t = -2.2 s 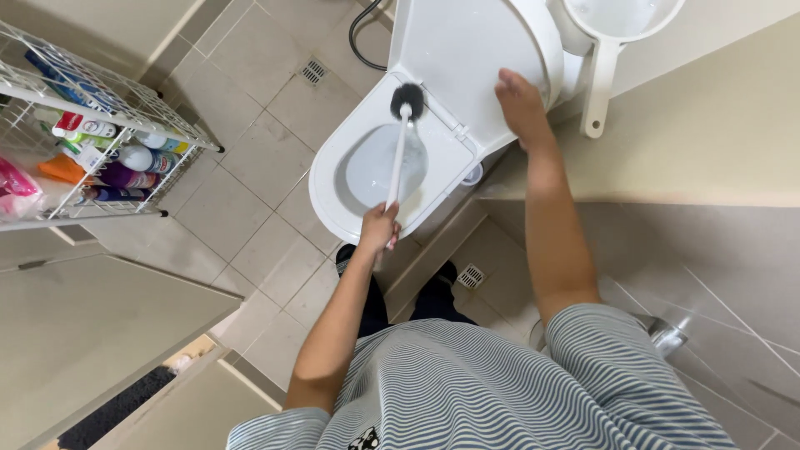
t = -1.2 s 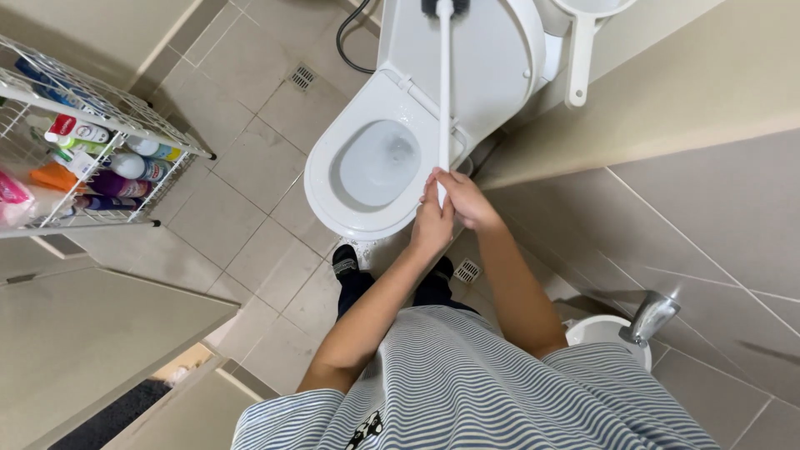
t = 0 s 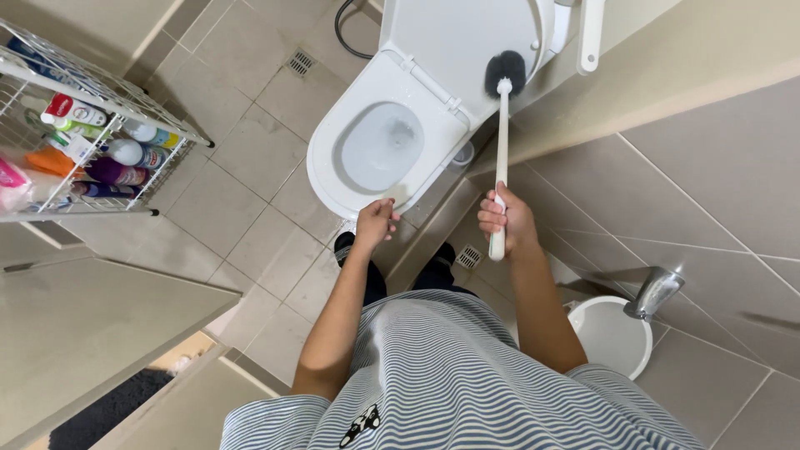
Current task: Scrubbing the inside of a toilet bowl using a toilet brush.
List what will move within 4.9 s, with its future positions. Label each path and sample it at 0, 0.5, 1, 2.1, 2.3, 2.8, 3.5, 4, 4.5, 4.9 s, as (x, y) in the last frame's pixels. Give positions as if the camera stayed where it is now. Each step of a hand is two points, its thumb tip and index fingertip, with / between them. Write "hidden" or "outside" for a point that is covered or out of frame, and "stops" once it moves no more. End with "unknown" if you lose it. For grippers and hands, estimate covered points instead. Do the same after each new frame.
white toilet brush with black bristles: (502, 148) (463, 161) (478, 78) (454, 63) (434, 55) (427, 87) (478, 88) (492, 128) (492, 164) (499, 147)
left hand: (388, 203)/(395, 201) (384, 212)/(390, 212) (390, 207)/(396, 206) (376, 210)/(384, 207) (374, 216)/(382, 213) (355, 225)/(364, 224) (366, 218)/(374, 216) (387, 214)/(395, 211) (395, 211)/(403, 209) (392, 209)/(400, 208)
right hand: (501, 183)/(496, 197) (458, 192)/(458, 197) (484, 169)/(499, 141) (479, 144)/(481, 117) (460, 129)/(460, 103) (450, 138)/(456, 119) (496, 167)/(508, 177) (512, 185)/(526, 195) (503, 219)/(513, 229) (503, 210)/(508, 222)

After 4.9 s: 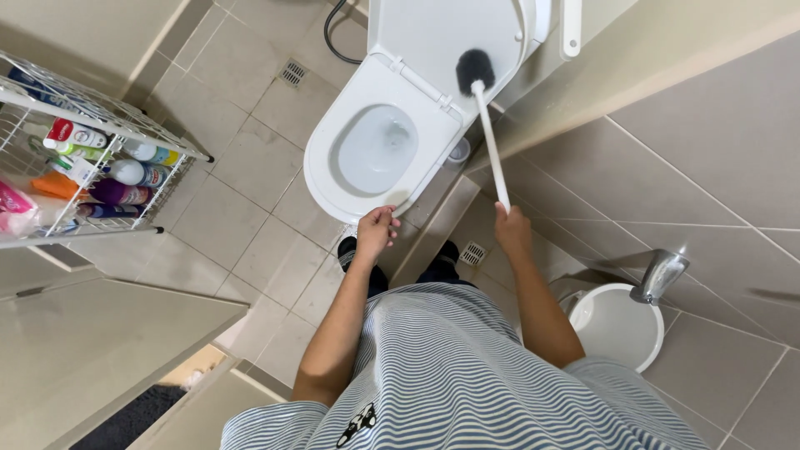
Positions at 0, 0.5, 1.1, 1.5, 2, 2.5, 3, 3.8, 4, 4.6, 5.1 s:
white toilet brush with black bristles: (490, 140) (475, 155) (466, 134) (478, 115) (445, 113) (433, 113) (413, 75) (399, 76) (393, 91) (435, 81) (467, 66)
left hand: (388, 210)/(396, 208) (389, 209)/(397, 208) (389, 205)/(397, 203) (382, 206)/(390, 204) (377, 210)/(386, 207) (375, 211)/(383, 208) (362, 217)/(371, 214) (351, 228)/(359, 225) (347, 228)/(356, 225) (353, 220)/(361, 218) (371, 215)/(379, 213)
right hand: (498, 202)/(505, 214) (472, 210)/(467, 228) (461, 156)/(455, 169) (454, 158)/(455, 174) (446, 149)/(448, 162) (441, 149)/(442, 163) (416, 130)/(413, 147) (408, 121)/(401, 142) (408, 110)/(401, 129) (451, 131)/(453, 146) (490, 147)/(506, 151)

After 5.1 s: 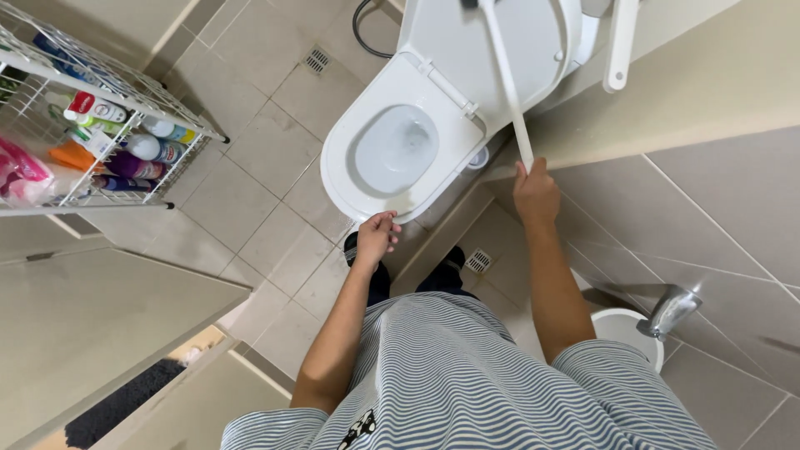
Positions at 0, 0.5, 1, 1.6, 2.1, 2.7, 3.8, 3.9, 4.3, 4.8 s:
white toilet brush with black bristles: (506, 77) (465, 131) (459, 86) (471, 91) (478, 142) (453, 127) (419, 155) (420, 157) (423, 158) (409, 168)
left hand: (389, 217)/(397, 216) (420, 215)/(427, 215) (457, 172)/(459, 181) (463, 173)/(462, 178) (464, 197)/(454, 215) (454, 194)/(444, 203) (432, 208)/(426, 216) (433, 210)/(428, 218) (434, 208)/(428, 215) (420, 223)/(416, 229)
right hand: (518, 163)/(535, 168) (469, 175)/(464, 191) (472, 168)/(464, 170) (512, 161)/(501, 166) (500, 162)/(491, 168) (604, 29)/(590, 28) outside outside (428, 113)/(425, 120) (514, 68)/(515, 50)

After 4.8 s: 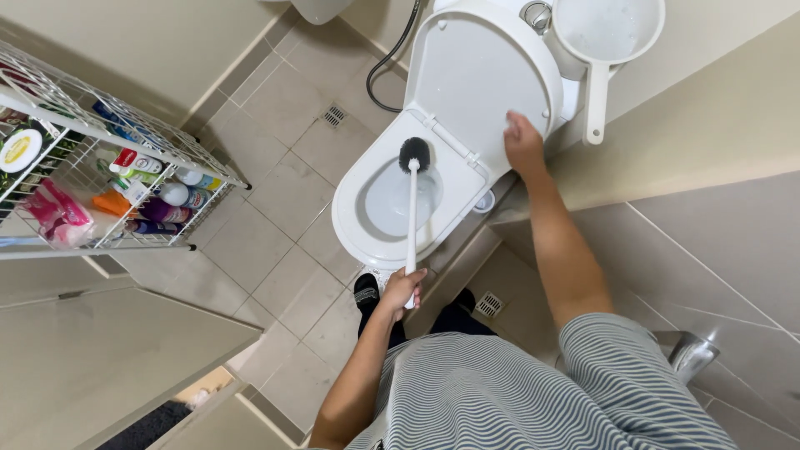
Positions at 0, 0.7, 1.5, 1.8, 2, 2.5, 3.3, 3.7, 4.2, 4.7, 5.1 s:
white toilet brush with black bristles: (412, 219) (415, 228) (478, 189) (479, 174) (471, 153) (482, 186) (505, 155) (507, 161) (507, 200) (501, 221) (513, 208)
left hand: (424, 270)/(420, 277) (427, 277)/(422, 284) (469, 241)/(468, 260) (472, 240)/(471, 262) (466, 226)/(469, 243) (456, 238)/(467, 263) (417, 256)/(424, 263) (424, 259)/(429, 266) (420, 264)/(427, 270) stops
right hand: (509, 127)/(509, 112) (473, 148)/(478, 150) (474, 208)/(471, 202) (481, 207)/(480, 202) (479, 207)/(468, 208) (471, 239)/(465, 242) (514, 230)/(523, 225) (524, 233)/(536, 238) (517, 256)/(526, 264) (505, 272)/(511, 281) (500, 267)/(494, 280)

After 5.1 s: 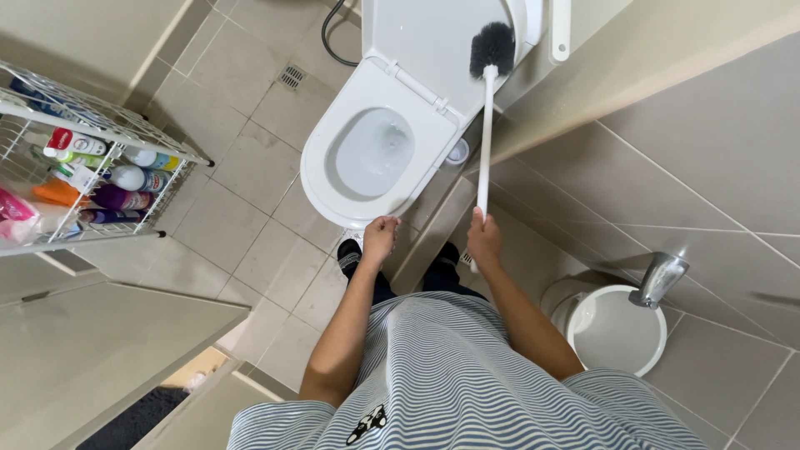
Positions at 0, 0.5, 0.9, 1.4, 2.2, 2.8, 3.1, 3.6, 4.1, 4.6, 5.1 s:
white toilet brush with black bristles: (485, 148) (464, 145) (452, 99) (442, 121) (463, 143) (443, 120) (433, 77) (454, 98) (447, 110) (412, 110) (420, 79)
left hand: (394, 218)/(400, 224) (390, 217)/(397, 222) (390, 214)/(397, 220) (390, 216)/(397, 220) (389, 219)/(396, 224) (374, 222)/(381, 226) (366, 221)/(374, 225) (373, 221)/(381, 224) (374, 221)/(382, 227) (356, 225)/(365, 229) (358, 222)/(366, 228)
right hand: (476, 209)/(472, 223) (467, 161)/(464, 176) (463, 157)/(460, 164) (461, 168)/(456, 165) (482, 185)/(490, 178) (463, 159)/(469, 150) (461, 149)/(470, 129) (493, 157)/(498, 135) (478, 160)/(482, 139) (433, 152)/(435, 132) (449, 139)/(460, 121)

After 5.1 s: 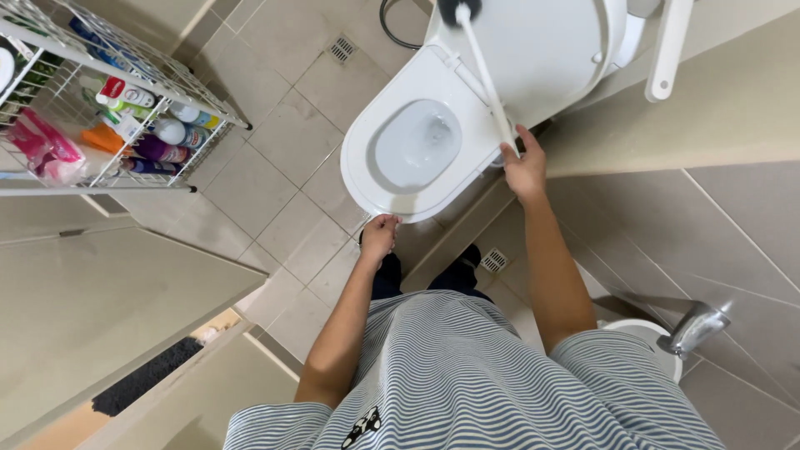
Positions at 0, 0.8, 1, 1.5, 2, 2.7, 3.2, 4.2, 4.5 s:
white toilet brush with black bristles: (485, 75) (512, 60) (523, 66) (524, 151) (538, 125) (539, 165) (501, 164) (515, 173) (487, 124)
left hand: (393, 215)/(400, 222) (400, 222)/(408, 228) (401, 224)/(408, 230) (416, 221)/(421, 228) (413, 223)/(419, 228) (414, 222)/(420, 230) (410, 226)/(416, 232) (400, 232)/(406, 238) (395, 234)/(400, 240)
right hand: (504, 145)/(519, 126) (521, 147)/(528, 144) (529, 157)/(538, 159) (531, 215)/(538, 228) (537, 211)/(544, 224) (540, 204)/(529, 221) (499, 186)/(491, 200) (514, 238)/(526, 217) (496, 183)/(502, 159)

